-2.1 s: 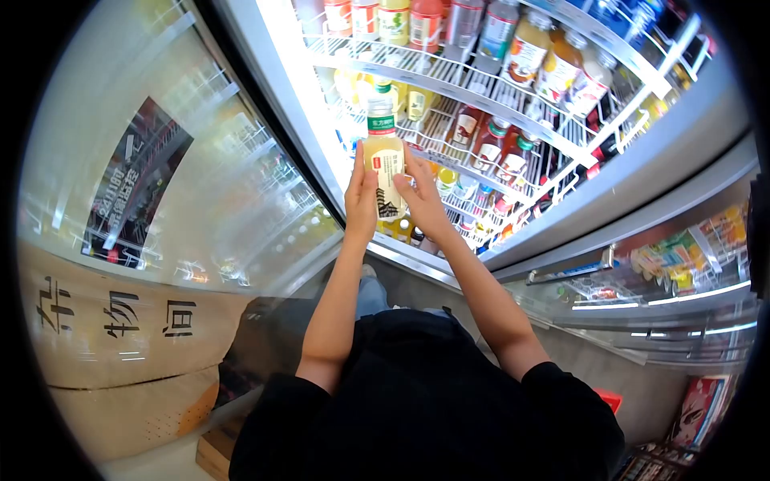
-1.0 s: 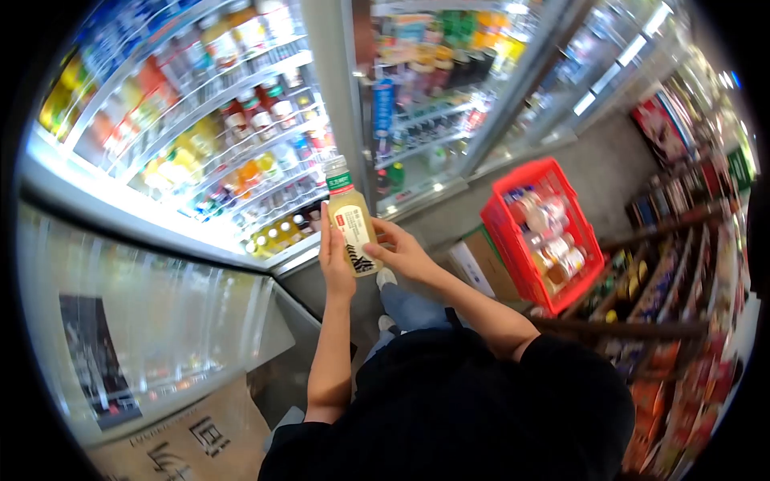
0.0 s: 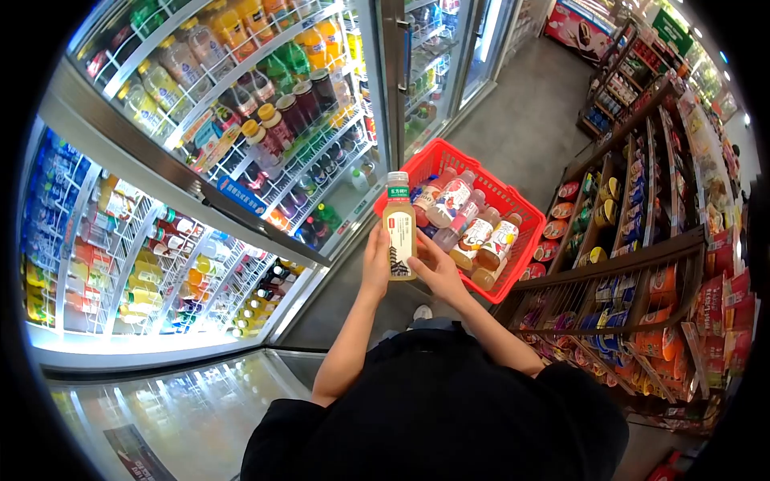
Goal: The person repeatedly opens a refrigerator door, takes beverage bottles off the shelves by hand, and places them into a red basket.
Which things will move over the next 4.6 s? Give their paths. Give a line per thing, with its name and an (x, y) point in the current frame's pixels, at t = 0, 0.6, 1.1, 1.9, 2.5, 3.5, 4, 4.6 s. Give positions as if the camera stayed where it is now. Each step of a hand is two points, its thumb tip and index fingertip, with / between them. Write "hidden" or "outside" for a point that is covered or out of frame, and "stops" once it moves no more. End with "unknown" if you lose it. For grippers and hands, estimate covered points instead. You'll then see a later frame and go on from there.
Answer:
yellow tea bottle with black-striped label: (399, 233) (425, 197) (428, 182) (422, 183) stops
glass refrigerator door: (180, 415) (180, 415) (180, 415) (180, 415) (180, 415) (180, 415) (106, 256) (111, 278)
left hand: (380, 231)/(382, 217) (420, 183)/(423, 181) (420, 171)/(422, 169) (413, 180)/(409, 172) (403, 174)/(405, 172) (212, 240)/(212, 238) (177, 219)/(201, 228) (181, 225)/(203, 236)
right hand: (409, 261)/(417, 229) (428, 213)/(440, 194) (413, 193)/(435, 177) (407, 195)/(430, 178) (416, 195)/(429, 175) (309, 203)/(299, 200) (248, 214)/(243, 214) (273, 251)/(267, 247)

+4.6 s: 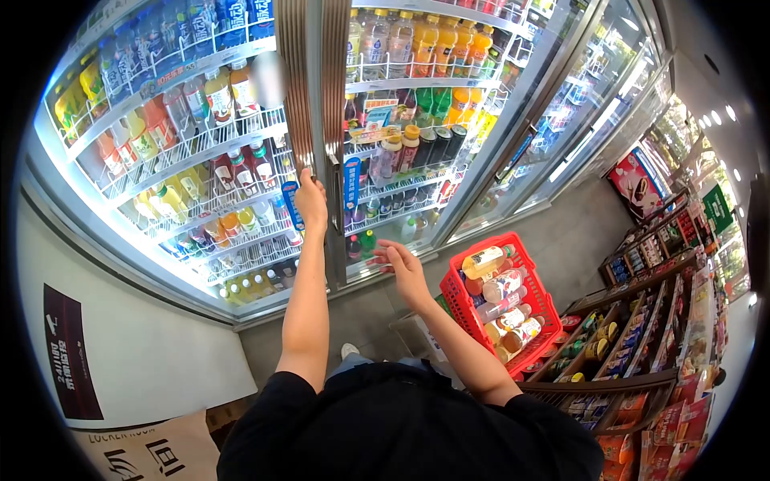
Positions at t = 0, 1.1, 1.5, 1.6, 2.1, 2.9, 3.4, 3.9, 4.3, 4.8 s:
glass refrigerator door: (192, 156) (193, 407) (149, 377) (149, 382) (121, 424) (125, 399) stops
left hand: (303, 169)/(318, 194) (348, 404)/(344, 395) (271, 360)/(261, 351) (264, 366)/(254, 358) (223, 429)/(197, 426) (181, 319)/(180, 310) (171, 275)/(173, 269) (148, 231)/(160, 223) (147, 210)/(156, 205) (152, 209)/(160, 203)
right hand: (391, 249)/(380, 242) (368, 337)/(349, 331) (350, 329)/(332, 324) (335, 330)/(318, 324) (273, 340)/(260, 333) (211, 302)/(206, 300) (212, 234)/(208, 237) (187, 196)/(185, 199) (176, 193)/(180, 196) (174, 201)/(178, 202)

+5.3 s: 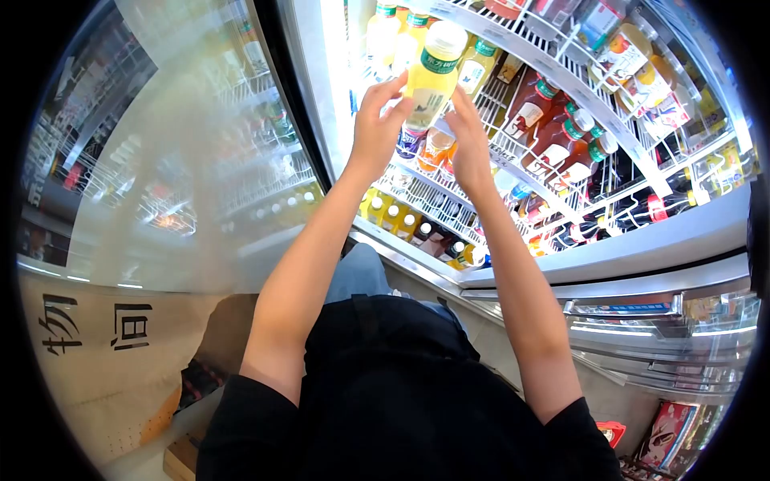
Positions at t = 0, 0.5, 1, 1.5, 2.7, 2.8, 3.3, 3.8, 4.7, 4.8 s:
yellow tea bottle with green leaf label: (428, 84) (489, 192) (531, 282) (532, 364) (573, 469) (576, 475) outside outside outside outside
left hand: (408, 100)/(407, 76) (494, 225)/(466, 164) (535, 317)/(514, 256) (532, 404)/(533, 346) outside/(595, 467) outside/(598, 473) outside outside outside outside
right hand: (451, 117)/(448, 87) (499, 238)/(523, 186) (552, 328)/(568, 275) (538, 412)/(569, 367) outside outside outside outside outside outside

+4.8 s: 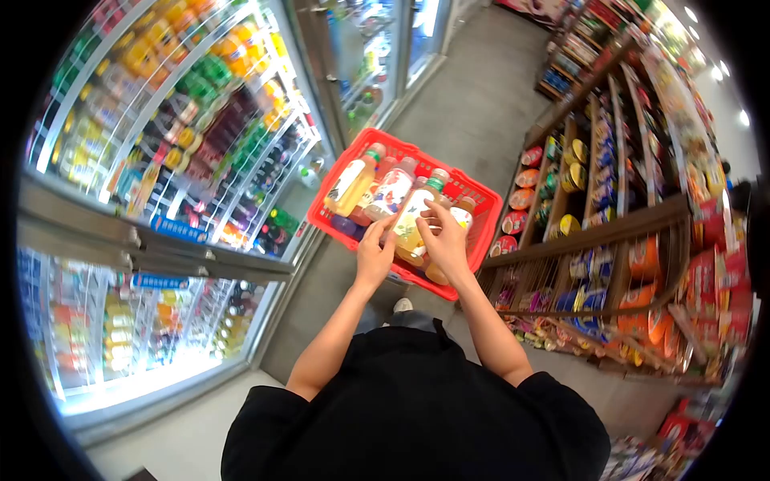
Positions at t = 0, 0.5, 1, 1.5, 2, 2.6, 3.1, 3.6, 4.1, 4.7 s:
glass refrigerator door: (138, 319) (138, 319) (138, 319) (83, 387) (88, 392) (151, 452) outside outside stops
left hand: (393, 233)/(393, 217) (253, 277)/(246, 263) (149, 293)/(144, 283) (124, 267)/(147, 272) (134, 277)/(153, 284) (189, 391)/(211, 395) (244, 468)/(262, 468) outside (199, 429)/(201, 422) (164, 399)/(166, 391)
right hand: (419, 222)/(426, 203) (287, 243)/(282, 232) (172, 254)/(170, 256) (179, 268)/(176, 270) (213, 276)/(207, 283) (222, 320)/(218, 329) (232, 416)/(228, 417) (250, 444)/(247, 443) (203, 411)/(203, 412) (157, 347)/(159, 354)

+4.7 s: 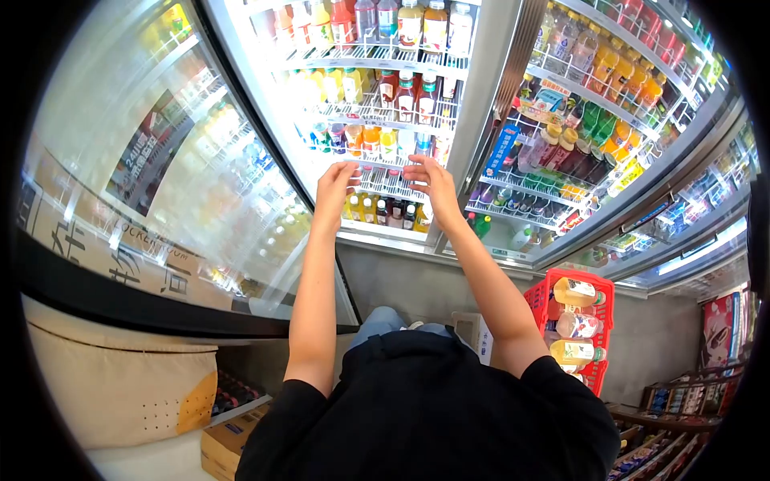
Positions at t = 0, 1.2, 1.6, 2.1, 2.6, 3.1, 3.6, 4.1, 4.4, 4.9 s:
amber tea bottle with red horse label: (405, 97) (405, 97) (405, 95) (406, 92) (397, 94) (406, 109) (430, 135) (477, 185) (487, 258) (495, 329)
left hand: (351, 166)/(358, 167) (386, 86)/(390, 89) (392, 86)/(396, 92) (401, 102)/(396, 91) (393, 100)/(384, 89) (399, 110)/(395, 96) (425, 134)/(414, 110) (474, 184)/(474, 155) (485, 258)/(495, 230) (487, 336)/(498, 314)
right hand: (429, 159)/(410, 159) (414, 98)/(417, 92) (414, 104)/(415, 95) (412, 105)/(409, 93) (408, 105)/(407, 94) (413, 108)/(418, 97) (438, 141)/(453, 122) (483, 198)/(488, 187) (490, 270)/(495, 259) (492, 342)/(500, 333)

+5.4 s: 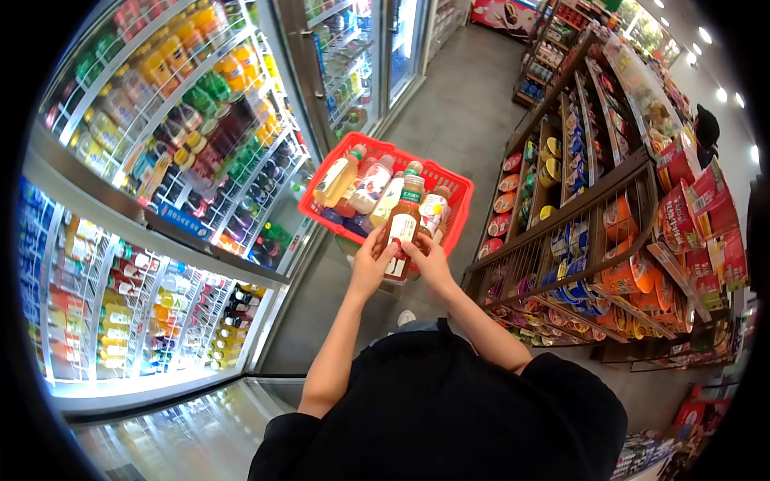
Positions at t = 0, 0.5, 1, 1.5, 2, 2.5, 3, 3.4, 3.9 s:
amber tea bottle with red horse label: (403, 228) (429, 218) (422, 211) stops
left hand: (394, 245)/(385, 222) (423, 218)/(418, 206) (425, 225)/(412, 197) (418, 216)/(411, 195) (418, 226)/(411, 202) (403, 240)/(390, 222) (358, 273)/(343, 255) (285, 293)/(272, 277) (271, 300)/(261, 284)
right hand: (406, 243)/(405, 234) (431, 221)/(429, 221) (426, 204)/(438, 208) (425, 201)/(436, 203) (441, 213)/(443, 207) (449, 218)/(443, 209) (393, 243)/(385, 232) (329, 255)/(321, 242) (340, 259)/(336, 243)

